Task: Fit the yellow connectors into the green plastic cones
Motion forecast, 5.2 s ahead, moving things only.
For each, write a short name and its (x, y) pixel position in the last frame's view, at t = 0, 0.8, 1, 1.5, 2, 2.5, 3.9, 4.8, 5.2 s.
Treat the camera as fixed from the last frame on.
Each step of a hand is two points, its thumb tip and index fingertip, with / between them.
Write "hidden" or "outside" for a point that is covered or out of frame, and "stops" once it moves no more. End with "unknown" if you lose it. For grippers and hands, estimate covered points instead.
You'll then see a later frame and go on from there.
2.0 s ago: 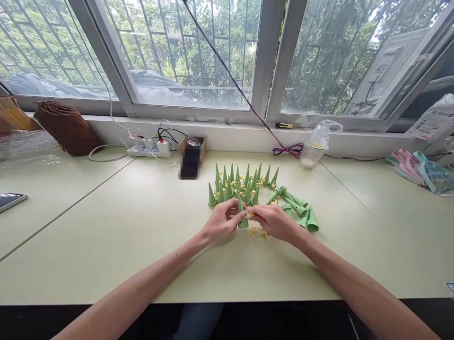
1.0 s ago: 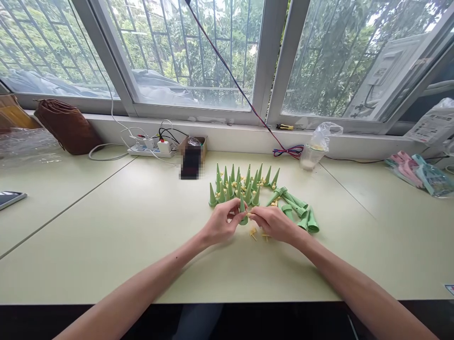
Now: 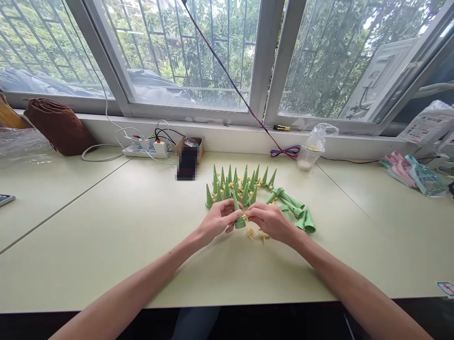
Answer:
right hand: (249, 216)/(246, 220) (248, 217)/(250, 224) (248, 218)/(251, 225) (249, 217)/(258, 227) (247, 216)/(246, 216) (248, 214)/(244, 213) (253, 218)/(254, 226) (248, 216)/(246, 219) (247, 219)/(243, 213)

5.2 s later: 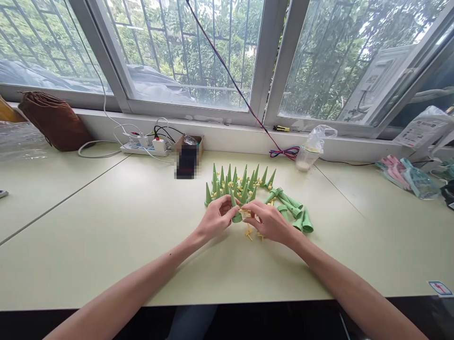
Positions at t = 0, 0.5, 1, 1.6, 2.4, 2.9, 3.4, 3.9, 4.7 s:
left hand: (243, 206)/(240, 208) (243, 208)/(241, 210) (244, 211)/(241, 213) (247, 216)/(244, 217) (245, 219)/(245, 218) (245, 206)/(242, 212) (246, 211)/(241, 217) (245, 212)/(242, 216) (243, 206)/(241, 210)
right hand: (246, 219)/(242, 212) (245, 218)/(242, 217) (245, 220)/(246, 223) (246, 217)/(251, 225) (248, 213)/(254, 223) (247, 215)/(243, 215) (247, 217)/(248, 222) (248, 218)/(249, 224) (245, 221)/(243, 216)

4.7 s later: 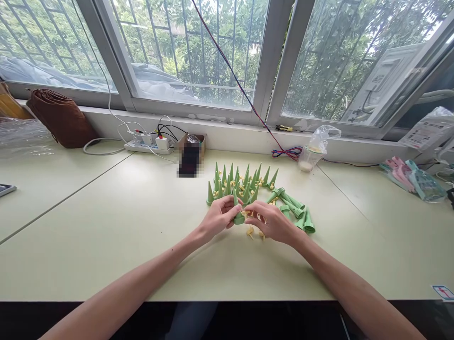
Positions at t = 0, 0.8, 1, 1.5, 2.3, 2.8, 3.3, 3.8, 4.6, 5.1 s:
left hand: (245, 205)/(243, 209) (248, 210)/(245, 212) (250, 214)/(248, 212) (250, 220)/(249, 217) (251, 216)/(254, 213) (251, 211)/(255, 217) (250, 208)/(247, 223) (242, 205)/(238, 214) (236, 214)/(234, 213) (233, 210)/(232, 206)
right hand: (247, 220)/(244, 215) (248, 217)/(253, 222) (250, 215)/(256, 223) (251, 214)/(263, 223) (248, 222)/(257, 228) (242, 227)/(252, 231) (240, 228)/(252, 230) (249, 209)/(258, 219) (257, 198)/(258, 204) (250, 205)/(260, 210)

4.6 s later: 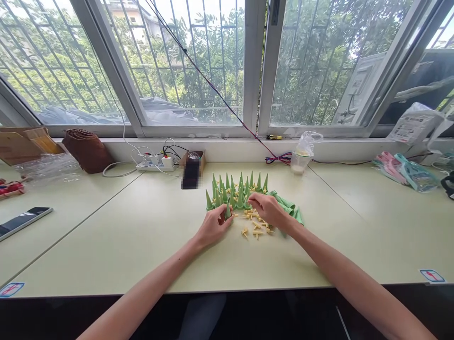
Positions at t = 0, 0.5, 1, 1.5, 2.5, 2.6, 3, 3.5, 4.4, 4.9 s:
yellow plastic connector: hidden hidden (248, 217) (244, 208) (242, 209) (242, 210) (240, 211) (241, 212) (240, 214) (240, 215)
left hand: (233, 217)/(232, 217) (230, 214)/(229, 212) (232, 218)/(229, 215) (232, 218)/(224, 222) (230, 212)/(223, 220) (230, 212)/(224, 219) (229, 211)/(228, 216) (229, 211)/(229, 215) (232, 214)/(230, 219) (233, 214)/(226, 222)
right hand: (249, 201)/(251, 207) (244, 209)/(254, 213) (249, 220)/(253, 221) (247, 211)/(246, 215) (246, 211)/(244, 213) (246, 212)/(244, 214) (246, 213)/(243, 215) (245, 214)/(243, 216) stops

